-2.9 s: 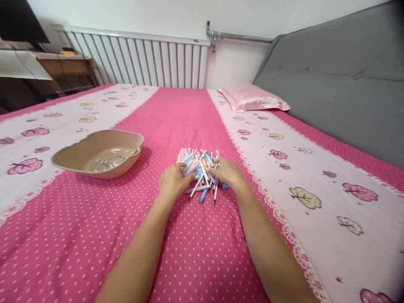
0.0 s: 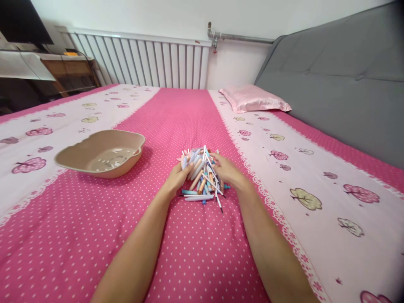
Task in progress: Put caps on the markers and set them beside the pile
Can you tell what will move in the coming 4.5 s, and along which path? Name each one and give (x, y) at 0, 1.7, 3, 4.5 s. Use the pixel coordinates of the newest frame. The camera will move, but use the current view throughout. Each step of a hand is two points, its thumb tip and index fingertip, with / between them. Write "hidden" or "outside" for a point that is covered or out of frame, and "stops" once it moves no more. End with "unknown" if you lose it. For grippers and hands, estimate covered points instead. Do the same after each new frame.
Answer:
thin white marker refill: hidden hidden (217, 150) (202, 153)
left hand: (195, 164)/(197, 162) (194, 170)/(191, 160) (185, 171)/(186, 168) (199, 167)/(202, 162)
right hand: (212, 166)/(206, 155) (216, 159)/(206, 154) (218, 145)/(223, 137) (208, 147)/(203, 141)

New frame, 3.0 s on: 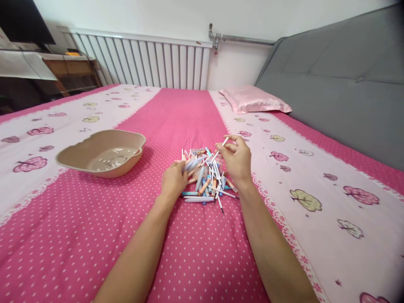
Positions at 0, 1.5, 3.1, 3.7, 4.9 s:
light blue marker barrel: (191, 165) (198, 162) (186, 156) (185, 155) (178, 152)
thin white marker refill: (218, 151) (203, 153) hidden hidden hidden
left hand: (185, 172)/(187, 168) (200, 167)/(203, 162) (192, 160)/(177, 141) (192, 160)/(177, 142) (185, 158)/(177, 147)
right hand: (219, 145)/(224, 138) (209, 147)/(204, 141) (222, 167)/(218, 165) (221, 171)/(214, 167) (220, 164)/(216, 161)

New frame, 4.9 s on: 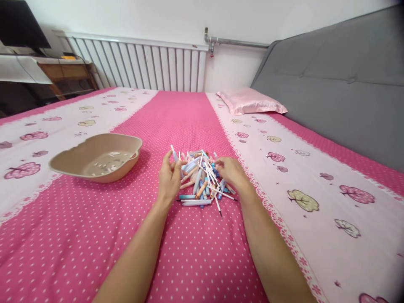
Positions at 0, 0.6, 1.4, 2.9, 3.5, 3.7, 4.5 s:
light blue marker barrel: (175, 156) (179, 158) (181, 158) (198, 169) (199, 166) stops
blue marker cap: hidden hidden (208, 162) (217, 140) (207, 146) (205, 149) (204, 149)
left hand: (181, 161)/(173, 150) (185, 163)/(183, 156) (186, 164)/(184, 157) (201, 175)/(203, 163) (200, 175)/(203, 162) (200, 174)/(202, 162) (199, 172)/(204, 172)
right hand: (217, 167)/(214, 164) (211, 168)/(209, 167) (213, 164)/(213, 163) (212, 144)/(210, 140) (202, 152)/(200, 147) (200, 155)/(197, 150) (199, 156)/(195, 150)

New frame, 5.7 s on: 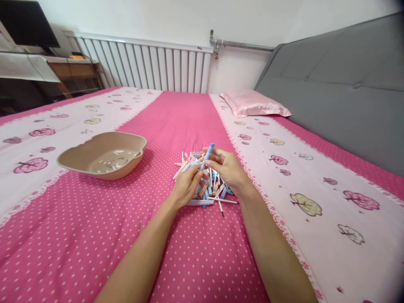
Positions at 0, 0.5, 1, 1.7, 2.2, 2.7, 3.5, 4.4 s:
light blue marker barrel: (203, 167) (202, 178) (204, 179) (204, 178) (202, 178) stops
left hand: (203, 173)/(208, 171) (204, 172)/(213, 175) (209, 175)/(212, 178) (206, 175)/(211, 177) (204, 173)/(210, 176) (205, 175)/(212, 175) (209, 175)/(207, 174) (205, 173)/(211, 181)

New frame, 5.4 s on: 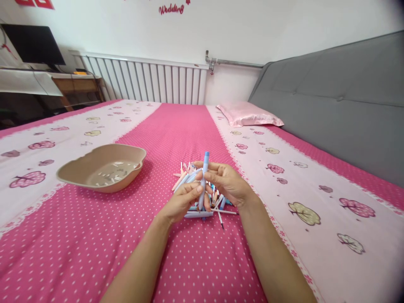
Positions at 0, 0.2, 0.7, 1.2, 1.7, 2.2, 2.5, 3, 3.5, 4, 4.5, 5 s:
light blue marker barrel: (203, 188) (203, 188) (199, 181) (197, 180) (207, 172) (187, 163) (184, 162) (180, 167) (180, 169) (183, 164) (241, 151) (241, 157)
blue marker cap: (206, 161) (206, 161) (201, 160) (196, 161) (209, 151) (178, 143) (174, 142) (170, 152) (168, 152) (172, 148) (237, 140) (239, 150)
left hand: (203, 187)/(213, 194) (205, 187)/(213, 194) (207, 187)/(201, 190) (210, 191)/(195, 189) (208, 184)/(209, 190) (192, 174)/(195, 176) (192, 174)/(193, 174) (184, 171)/(186, 171) (183, 171)/(186, 171) (188, 170)/(188, 169) (189, 171)/(187, 168) (188, 170)/(185, 169)
right hand: (204, 175)/(195, 163) (203, 175)/(195, 164) (199, 176)/(197, 163) (195, 179)/(197, 178) (205, 166)/(207, 167) (193, 185)/(199, 175) (189, 180)/(195, 174) (187, 186)/(194, 179) (188, 188)/(194, 180) (182, 178)/(186, 175) (241, 160)/(244, 159) (243, 163)/(244, 161)

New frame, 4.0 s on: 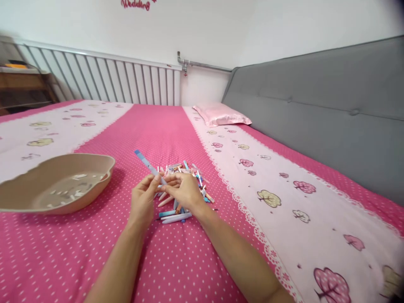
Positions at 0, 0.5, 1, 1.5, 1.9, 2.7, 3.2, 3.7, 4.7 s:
light blue marker barrel: (155, 173) (215, 153) (216, 157) stops
blue marker cap: (141, 157) (211, 142) (214, 151) (213, 152) stops
left hand: (162, 178)/(163, 176) (163, 178)/(162, 175) (163, 177)/(160, 176) (162, 178)/(159, 177) (162, 177)/(160, 177) (162, 177)/(159, 177) (153, 180)/(153, 178) (156, 189)/(156, 187) (160, 192)/(159, 191)
right hand: (155, 188)/(160, 183) (216, 160)/(218, 159) (219, 163)/(220, 161) (218, 162)/(219, 162) (216, 162)/(220, 161) (237, 164)/(241, 162) (218, 161)/(224, 154) (198, 179)/(195, 178) (195, 182)/(195, 186)

